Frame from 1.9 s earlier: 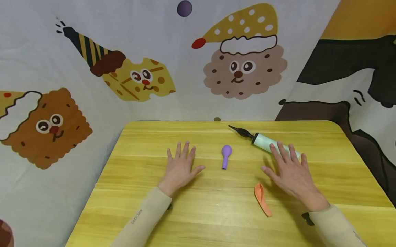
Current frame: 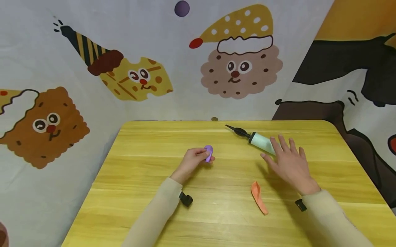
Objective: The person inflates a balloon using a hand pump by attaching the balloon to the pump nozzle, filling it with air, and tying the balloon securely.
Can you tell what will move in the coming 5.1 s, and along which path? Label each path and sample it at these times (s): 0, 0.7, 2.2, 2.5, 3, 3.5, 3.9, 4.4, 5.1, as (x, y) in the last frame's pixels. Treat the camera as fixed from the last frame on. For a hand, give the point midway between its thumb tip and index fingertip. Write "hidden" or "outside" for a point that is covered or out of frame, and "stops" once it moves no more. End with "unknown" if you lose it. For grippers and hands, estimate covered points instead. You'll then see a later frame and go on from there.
purple balloon: (209, 151) (201, 148) (191, 143) (192, 142) (193, 140) (193, 139) (191, 137) (187, 138) (185, 134)
mint green hand pump: (259, 141) (258, 141) (242, 168) (239, 170) (235, 168) (232, 168) (228, 168) (222, 167) (219, 164)
left hand: (212, 153) (204, 149) (194, 141) (196, 141) (200, 141) (201, 141) (200, 138) (197, 140) (194, 137)
right hand: (269, 147) (269, 147) (252, 176) (251, 178) (247, 177) (242, 176) (237, 177) (230, 176) (227, 173)

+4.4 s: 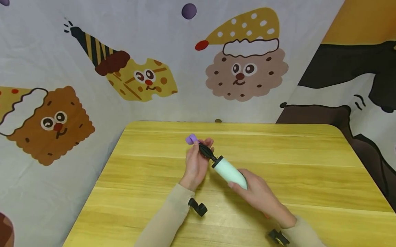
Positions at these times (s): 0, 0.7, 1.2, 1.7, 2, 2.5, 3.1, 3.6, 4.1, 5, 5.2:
purple balloon: (191, 139) (189, 135) (192, 134) (192, 134) (191, 134) (190, 132) (183, 136) (183, 139) (184, 136) (179, 139) (177, 136)
mint green hand pump: (225, 169) (223, 166) (224, 166) (225, 165) (225, 166) (223, 165) (219, 167) (215, 168) (214, 167) (208, 169) (207, 169)
left hand: (201, 141) (197, 139) (197, 142) (199, 141) (197, 142) (199, 137) (191, 136) (195, 139) (193, 135) (189, 139) (187, 137)
right hand: (233, 178) (230, 175) (232, 175) (232, 174) (232, 174) (230, 174) (226, 175) (223, 176) (221, 173) (214, 176) (213, 176)

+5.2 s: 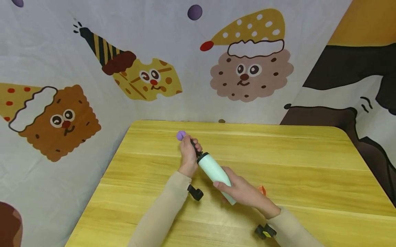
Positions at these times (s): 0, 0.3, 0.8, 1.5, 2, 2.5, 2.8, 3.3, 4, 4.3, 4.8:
purple balloon: (181, 135) (169, 123) (174, 128) (163, 123) (178, 126) (155, 124) (170, 130) (162, 128) (173, 130) (163, 125) (170, 126)
mint green hand pump: (210, 168) (213, 174) (212, 173) (215, 176) (210, 167) (218, 179) (212, 172) (213, 177) (210, 168) (212, 171) (214, 172)
left hand: (190, 136) (180, 133) (187, 140) (178, 132) (192, 138) (168, 134) (185, 140) (174, 137) (190, 142) (180, 136) (186, 140)
right hand: (216, 176) (220, 184) (218, 183) (224, 190) (219, 181) (229, 194) (222, 185) (223, 190) (217, 182) (222, 186) (223, 186)

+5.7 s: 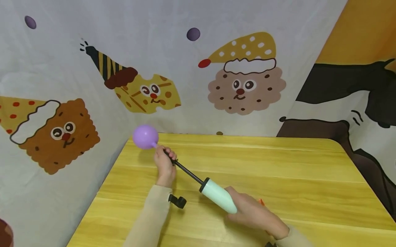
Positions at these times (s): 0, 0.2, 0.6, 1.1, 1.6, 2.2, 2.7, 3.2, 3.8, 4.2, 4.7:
purple balloon: (145, 137) (156, 140) (165, 140) (150, 140) (168, 140) (153, 143) (166, 144) (148, 138) (168, 145) (156, 144) (158, 149)
mint green hand pump: (212, 191) (208, 186) (203, 182) (215, 186) (208, 180) (212, 190) (205, 180) (215, 187) (208, 180) (211, 185) (209, 187)
left hand: (164, 148) (175, 151) (179, 153) (170, 149) (185, 153) (166, 152) (183, 155) (166, 146) (187, 157) (171, 151) (175, 158)
right hand: (224, 207) (221, 201) (216, 197) (227, 200) (219, 194) (227, 204) (216, 194) (228, 202) (218, 193) (223, 197) (222, 199)

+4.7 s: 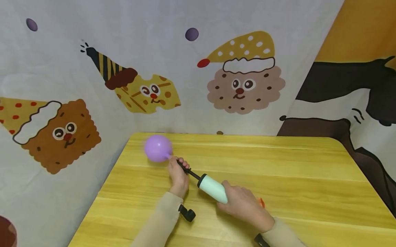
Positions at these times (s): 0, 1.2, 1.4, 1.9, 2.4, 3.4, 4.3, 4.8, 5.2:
purple balloon: (158, 148) (168, 144) (169, 146) (154, 145) (167, 145) (159, 145) (161, 140) (172, 142) (162, 141)
mint green hand pump: (209, 187) (209, 183) (206, 181) (213, 189) (208, 181) (214, 188) (220, 187) (213, 181) (215, 184)
left hand: (175, 157) (186, 157) (186, 156) (170, 154) (185, 157) (178, 155) (177, 149) (190, 156) (178, 151)
right hand: (222, 198) (221, 197) (217, 195) (225, 203) (218, 196) (228, 203) (231, 201) (222, 196) (225, 199)

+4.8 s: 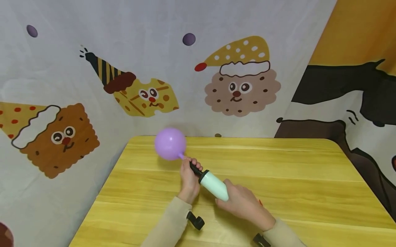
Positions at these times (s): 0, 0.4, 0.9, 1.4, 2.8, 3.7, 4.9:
purple balloon: (170, 144) (160, 143) (160, 144) (168, 145) (165, 140) (165, 147) (155, 146)
mint green hand pump: (211, 183) (213, 186) (214, 187) (208, 184) (208, 183) (210, 187) (214, 191)
left hand: (189, 159) (177, 154) (179, 155) (185, 158) (182, 155) (185, 161) (175, 157)
right hand: (221, 197) (223, 200) (225, 202) (216, 198) (216, 197) (219, 200) (224, 205)

